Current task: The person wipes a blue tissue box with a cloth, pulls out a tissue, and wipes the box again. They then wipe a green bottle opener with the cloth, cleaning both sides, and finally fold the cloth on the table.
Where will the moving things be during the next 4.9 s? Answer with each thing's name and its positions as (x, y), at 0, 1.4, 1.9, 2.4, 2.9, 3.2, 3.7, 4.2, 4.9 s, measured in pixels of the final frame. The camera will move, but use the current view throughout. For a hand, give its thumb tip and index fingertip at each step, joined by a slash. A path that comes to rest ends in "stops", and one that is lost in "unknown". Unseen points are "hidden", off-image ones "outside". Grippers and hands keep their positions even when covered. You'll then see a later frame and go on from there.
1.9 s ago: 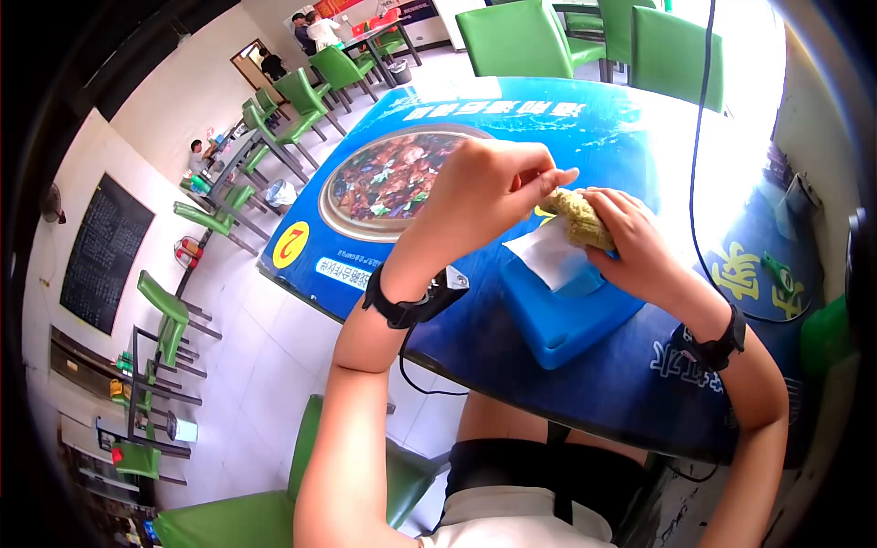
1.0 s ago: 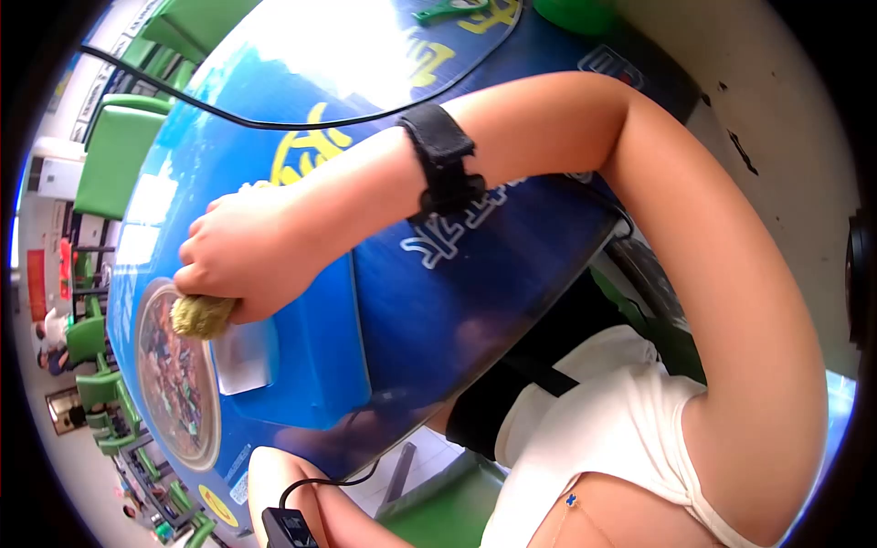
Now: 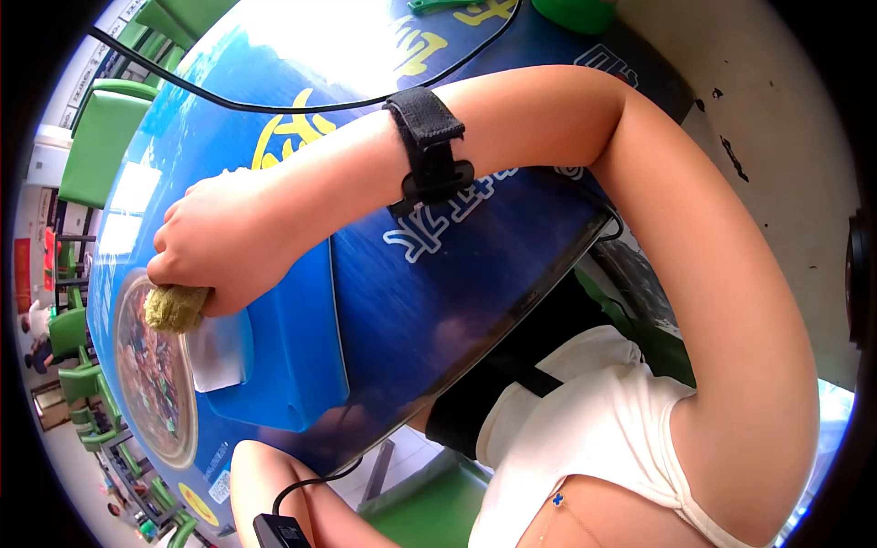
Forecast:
blue tissue box: (277, 347) (277, 347) (277, 347) (277, 347) (277, 347) (277, 347) (277, 347) (277, 347) (255, 308)
olive-green cloth: (175, 306) hidden (163, 299) (160, 302) (160, 300) (161, 287) (169, 293) (170, 289) (166, 223)

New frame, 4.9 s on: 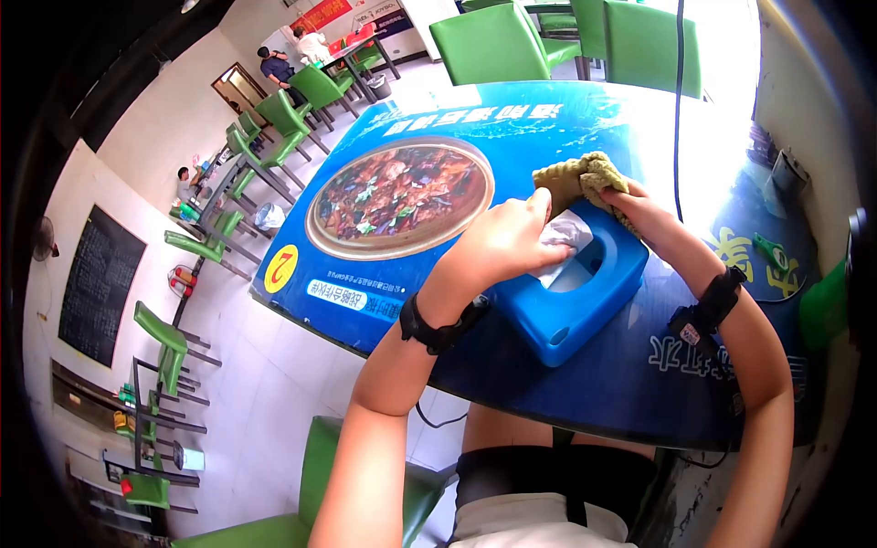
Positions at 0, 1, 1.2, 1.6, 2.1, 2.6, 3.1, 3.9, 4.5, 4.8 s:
blue tissue box: (573, 281) (541, 216) (538, 216) (533, 228) (561, 228) (521, 177) (554, 193) (521, 140) (563, 192) (584, 209)
olive-green cloth: (582, 182) (528, 286) (536, 274) (573, 302) (545, 271) (644, 268) (636, 152) (555, 255) (660, 110) (659, 110)
left hand: (566, 251)/(537, 223) (518, 207)/(505, 210) (518, 210)/(503, 210) (521, 210)/(512, 215) (532, 226)/(517, 228) (486, 164)/(496, 175) (517, 181)/(518, 195) (481, 136)/(508, 143) (491, 174)/(516, 179) (523, 174)/(543, 178)
right hand: (598, 189)/(585, 181) (553, 329)/(525, 316) (548, 331)/(531, 317) (584, 313)/(571, 298) (560, 340)/(552, 327) (643, 257)/(636, 256) (649, 167)/(630, 132) (578, 295)/(542, 276) (678, 119)/(672, 109) (679, 124)/(663, 108)

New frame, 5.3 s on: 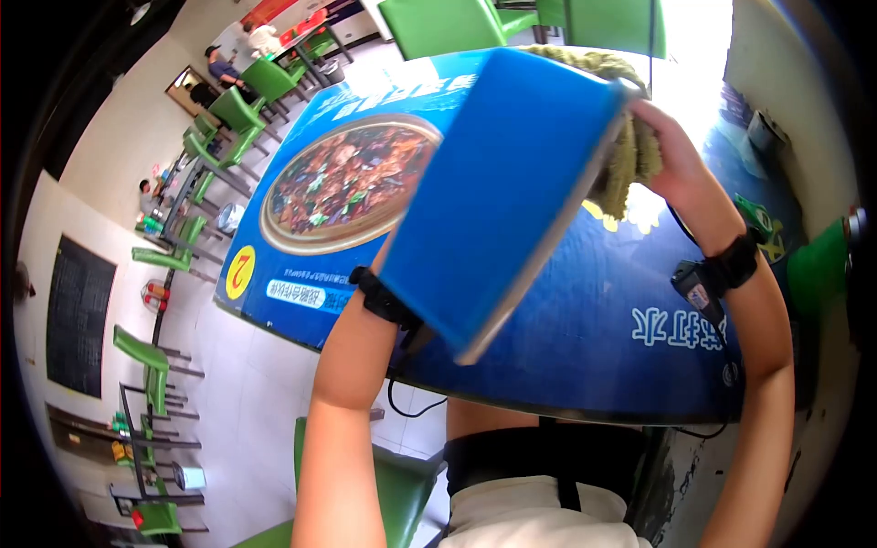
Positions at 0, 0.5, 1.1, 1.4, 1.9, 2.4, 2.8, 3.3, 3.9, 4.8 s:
blue tissue box: (507, 199) (442, 152) (445, 113) (419, 102) (432, 105) (450, 97) (475, 88) (547, 165) (558, 180) (482, 105)
olive-green cloth: (617, 123) (579, 175) (550, 198) (533, 234) (529, 237) (529, 238) (548, 207) (604, 49) (592, 82) (514, 142)
left hand: (460, 157)/(485, 155) (434, 134)/(459, 129) (432, 122)/(453, 114) (424, 118)/(443, 110) (430, 123)/(446, 114) (426, 121)/(445, 128) (448, 132)/(459, 151) (497, 148)/(505, 148) (512, 158)/(516, 165) (433, 116)/(462, 122)
right hand: (631, 97)/(599, 99) (584, 134)/(548, 128) (566, 161)/(537, 160) (553, 188)/(525, 182) (551, 193)/(523, 189) (550, 198)/(521, 187) (587, 165)/(554, 142) (644, 109)/(620, 44) (600, 131)/(596, 58) (539, 228)/(491, 170)

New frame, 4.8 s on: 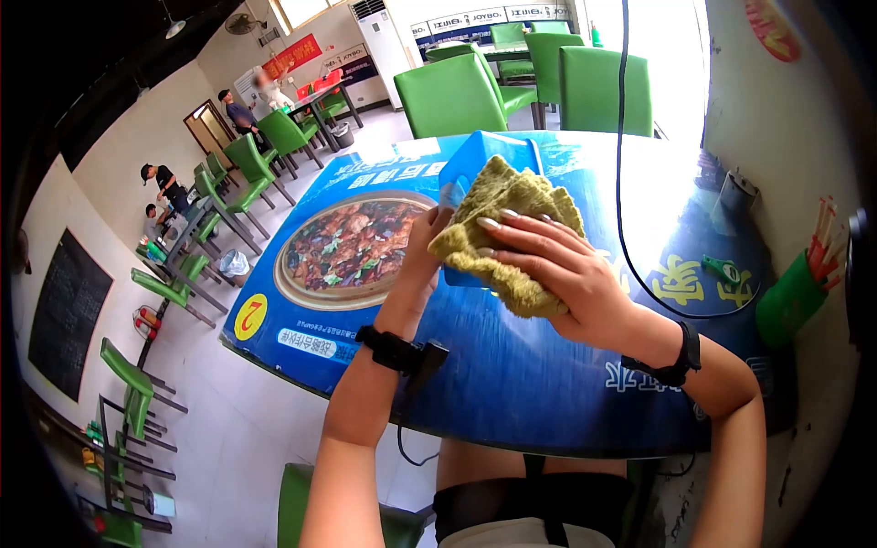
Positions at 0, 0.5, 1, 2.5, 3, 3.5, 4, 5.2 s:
blue tissue box: (486, 199) (460, 191) (471, 216) (493, 231) (522, 310) (545, 317) (543, 311) (500, 269)
olive-green cloth: (510, 233) (510, 275) (575, 199) (572, 263) (531, 245) (536, 239) (538, 225) (538, 273)
left hand: (447, 204)/(469, 209) (429, 194)/(458, 198) (451, 201)/(467, 194) (461, 221)/(463, 239) (517, 275)/(493, 295) (510, 263)/(508, 264) (504, 338)/(533, 310) (483, 273)/(491, 253)
right hand: (525, 295)/(493, 253) (526, 315)/(498, 297) (592, 184)/(577, 179) (606, 253)/(585, 229) (560, 259)/(547, 235) (554, 252)/(541, 224) (557, 239)/(544, 207) (528, 321)/(532, 267)

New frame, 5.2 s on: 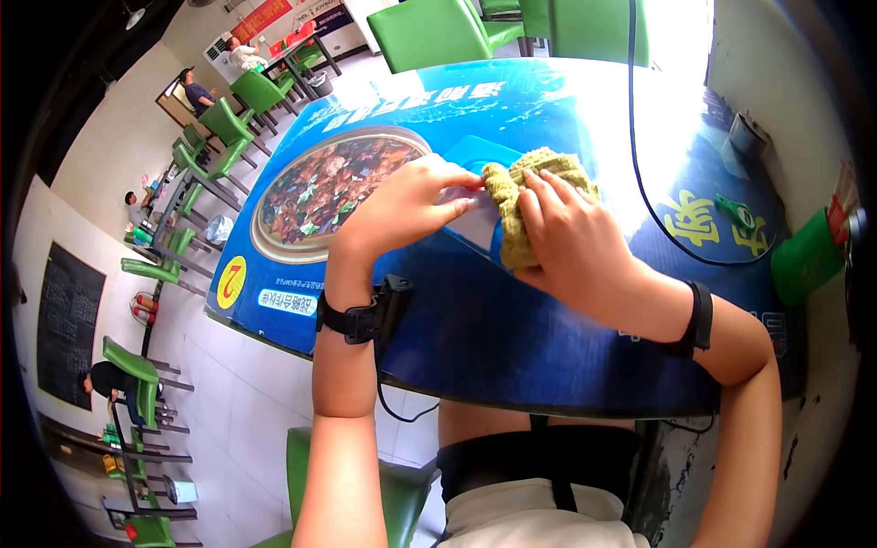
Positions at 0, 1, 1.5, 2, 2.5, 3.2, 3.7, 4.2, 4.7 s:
blue tissue box: (491, 199) (498, 212) (493, 218) (476, 239) (475, 167) (474, 140) (471, 154) (438, 128) (448, 113)
olive-green cloth: (537, 203) (541, 165) (539, 157) (533, 175) (501, 133) (617, 96) (604, 119) (500, 257) (503, 253)
left hand: (471, 205)/(479, 181) (504, 220)/(485, 196) (508, 227)/(486, 208) (497, 282)/(483, 245) (468, 141)/(482, 131) (435, 122)/(458, 115) (359, 115)/(435, 83) (343, 112)/(401, 82) (416, 121)/(459, 124)
right hand: (527, 260)/(529, 195) (555, 184)/(544, 170) (543, 162)/(534, 155) (555, 176)/(532, 160) (528, 203)/(500, 161) (638, 86)/(631, 74) (608, 94)/(589, 80) (527, 212)/(509, 209) (565, 191)/(534, 181)

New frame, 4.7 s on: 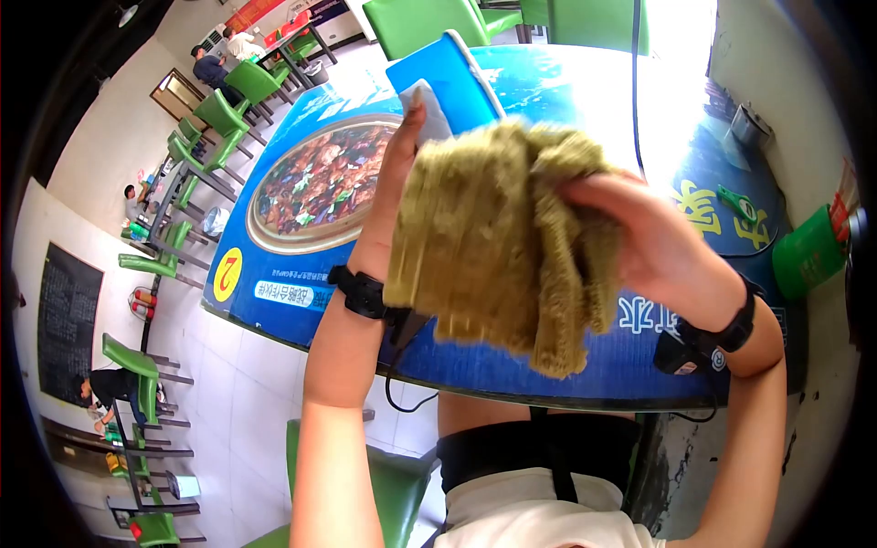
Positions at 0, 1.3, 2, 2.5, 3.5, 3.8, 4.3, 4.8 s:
blue tissue box: (445, 99) (541, 202) (523, 235) (532, 220) (550, 212) (547, 213) (541, 204) (549, 226)
olive-green cloth: (504, 244) (633, 74) (531, 172) (545, 149) (574, 338) (613, 327) (602, 320) (587, 184)
left hand: (413, 107)/(457, 110) (561, 276)/(530, 237) (542, 268)/(538, 211) (487, 254)/(489, 148) (531, 244)/(525, 210) (534, 246)/(531, 214) (529, 247)/(528, 216) (536, 254)/(531, 215)
right hand: (569, 179)/(536, 169) (660, 98)/(641, 45) (561, 189)/(523, 156) (561, 160)/(545, 133) (582, 383)/(546, 351) (578, 387)/(557, 349) (509, 407)/(463, 391) (606, 181)/(553, 130)

